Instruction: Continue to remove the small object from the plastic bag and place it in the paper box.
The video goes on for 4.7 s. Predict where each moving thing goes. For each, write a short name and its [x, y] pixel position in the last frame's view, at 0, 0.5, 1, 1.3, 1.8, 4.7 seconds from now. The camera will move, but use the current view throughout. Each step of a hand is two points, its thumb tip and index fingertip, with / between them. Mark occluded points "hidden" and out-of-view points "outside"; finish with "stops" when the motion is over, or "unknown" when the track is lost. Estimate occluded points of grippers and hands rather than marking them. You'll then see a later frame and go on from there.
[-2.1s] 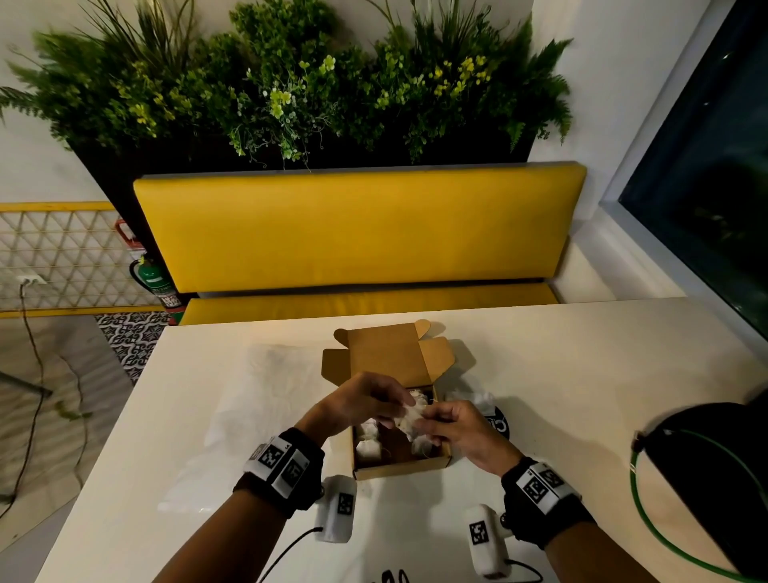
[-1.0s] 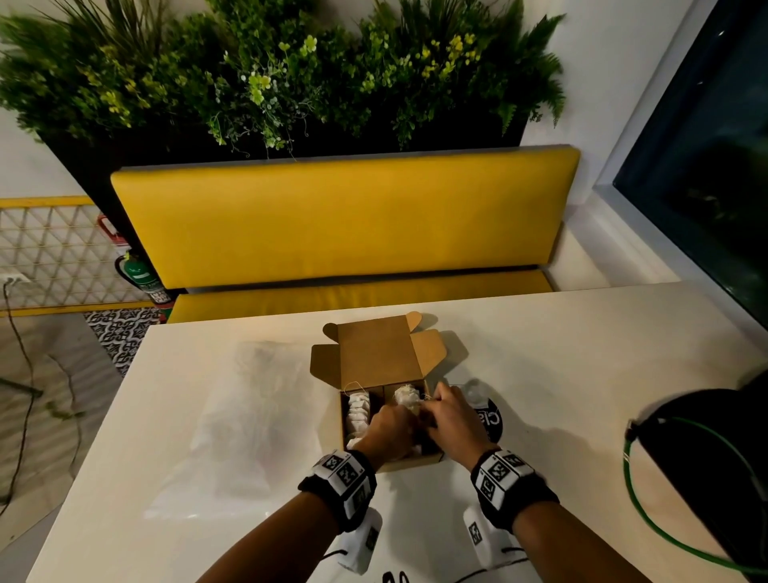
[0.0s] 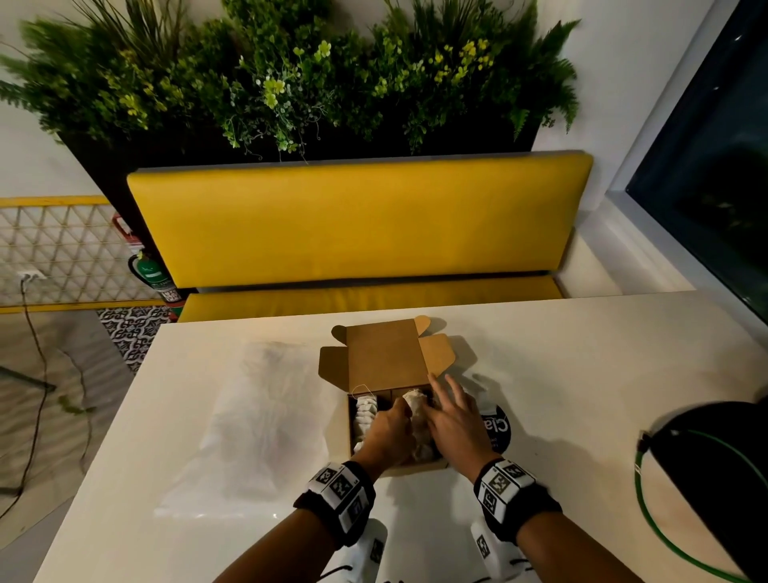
translucent plastic bag: [250, 430] [250, 430] [250, 430] [250, 430] [240, 416] [232, 398]
left hand: [411, 431]/[410, 408] [409, 419]/[424, 392] [305, 462]/[320, 472] [234, 518]/[250, 526] [240, 451]/[251, 433] [226, 448]/[231, 463]
right hand: [437, 437]/[419, 408] [427, 423]/[418, 397] [326, 454]/[328, 434] [279, 497]/[273, 480] [250, 414]/[252, 419] [243, 433]/[240, 422]

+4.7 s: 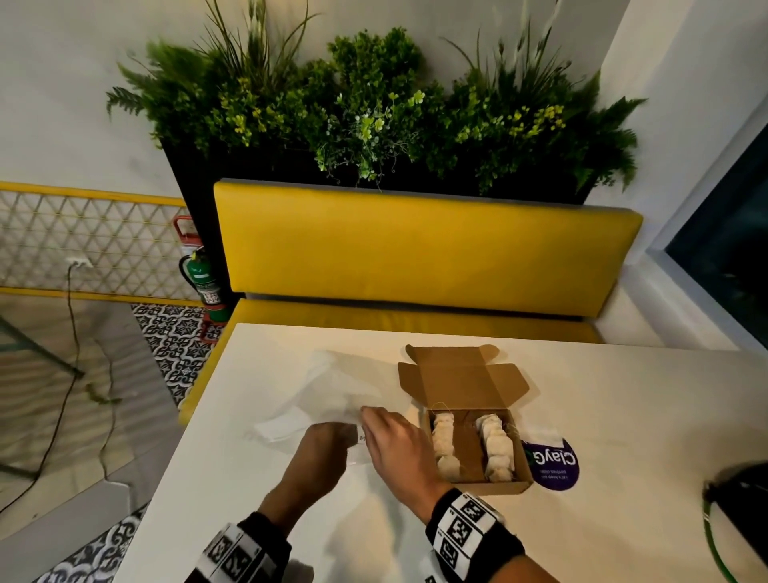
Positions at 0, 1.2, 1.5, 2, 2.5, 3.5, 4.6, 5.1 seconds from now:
translucent plastic bag: [326, 399] [339, 402] [339, 402] [339, 402] [339, 402] [339, 402] [336, 408] [329, 419]
left hand: [334, 444]/[341, 458] [488, 458]/[482, 450] [488, 451]/[485, 445] [520, 472]/[513, 465] [519, 469]/[509, 461] [364, 461]/[378, 413] [316, 456]/[312, 458] [356, 478]/[355, 463]
right hand: [362, 430]/[358, 419] [500, 472]/[507, 459] [505, 460]/[511, 454] [509, 454]/[514, 453] [512, 455]/[511, 449] [381, 498]/[387, 440] [357, 488]/[365, 478] [367, 464]/[356, 454]

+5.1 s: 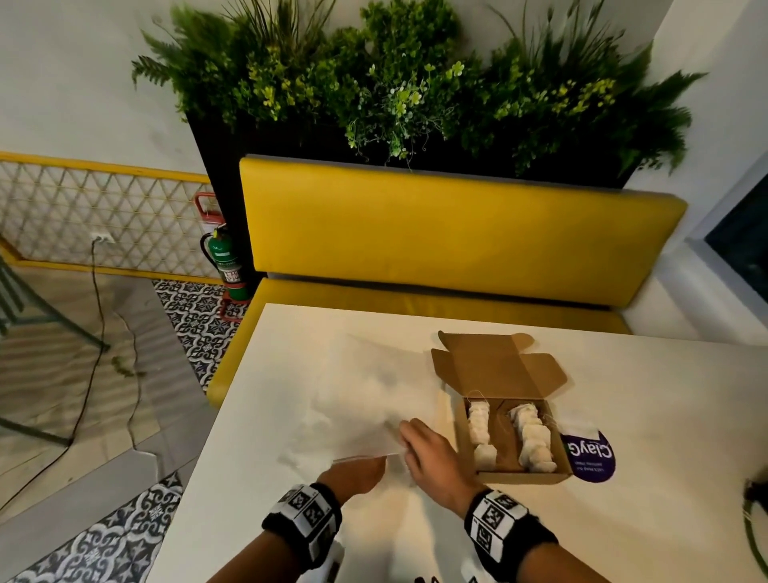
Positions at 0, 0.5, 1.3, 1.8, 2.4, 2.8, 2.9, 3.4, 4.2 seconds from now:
translucent plastic bag: [364, 403] [382, 397] [374, 377] [382, 392] stops
small white tea bag: hidden hidden hidden [482, 425] [545, 440] hidden hidden hidden hidden
left hand: [394, 463]/[390, 447] [377, 464]/[375, 435] [392, 449]/[386, 454] [490, 433]/[488, 436] [548, 449]/[545, 449] [566, 464]/[554, 456] [568, 464]/[560, 456] [569, 460]/[564, 444] [557, 464]/[550, 464]
right hand: [408, 450]/[397, 440] [430, 467]/[411, 464] [432, 433]/[411, 422] [518, 444]/[510, 434] [544, 460]/[550, 450] [554, 451]/[552, 449] [555, 451]/[553, 448] [555, 452]/[548, 446] [554, 448]/[544, 441]

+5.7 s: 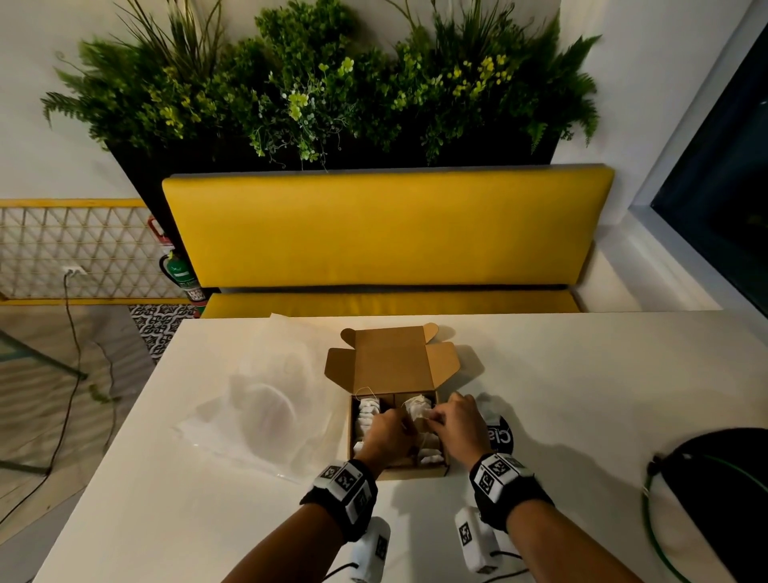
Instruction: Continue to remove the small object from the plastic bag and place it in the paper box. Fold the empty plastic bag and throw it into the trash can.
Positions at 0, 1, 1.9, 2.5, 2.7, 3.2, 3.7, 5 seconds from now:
translucent plastic bag: [264, 406] [264, 406] [242, 383] [174, 320] [201, 324] [189, 324] [217, 321] [211, 349]
left hand: [412, 430]/[413, 430] [273, 410]/[293, 405] [182, 452]/[188, 437] [64, 301]/[77, 298] [91, 308]/[111, 307] [61, 239]/[32, 219] [168, 323]/[142, 314] [184, 305]/[186, 304]
right hand: [423, 417]/[430, 419] [334, 427]/[333, 417] [256, 418]/[253, 416] [229, 257]/[230, 258] [243, 218]/[246, 226] [229, 265]/[232, 262] [224, 245]/[253, 268] [161, 330]/[206, 292]

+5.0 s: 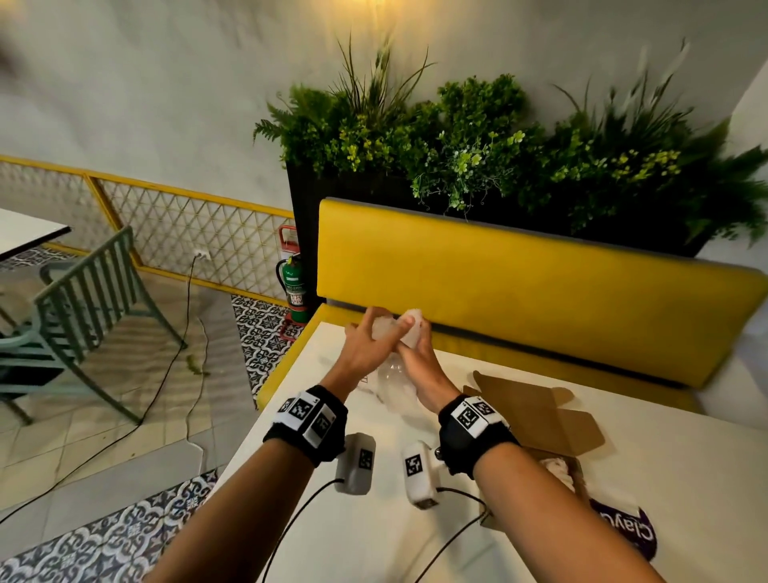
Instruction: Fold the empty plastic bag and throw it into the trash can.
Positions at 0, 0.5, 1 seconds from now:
translucent plastic bag: [398, 358] [387, 333] [362, 349]
left hand: [408, 317]/[396, 315] [377, 317]/[385, 317] [380, 351]/[377, 311]
right hand: [382, 332]/[409, 309] [370, 330]/[390, 304] [361, 317]/[354, 336]

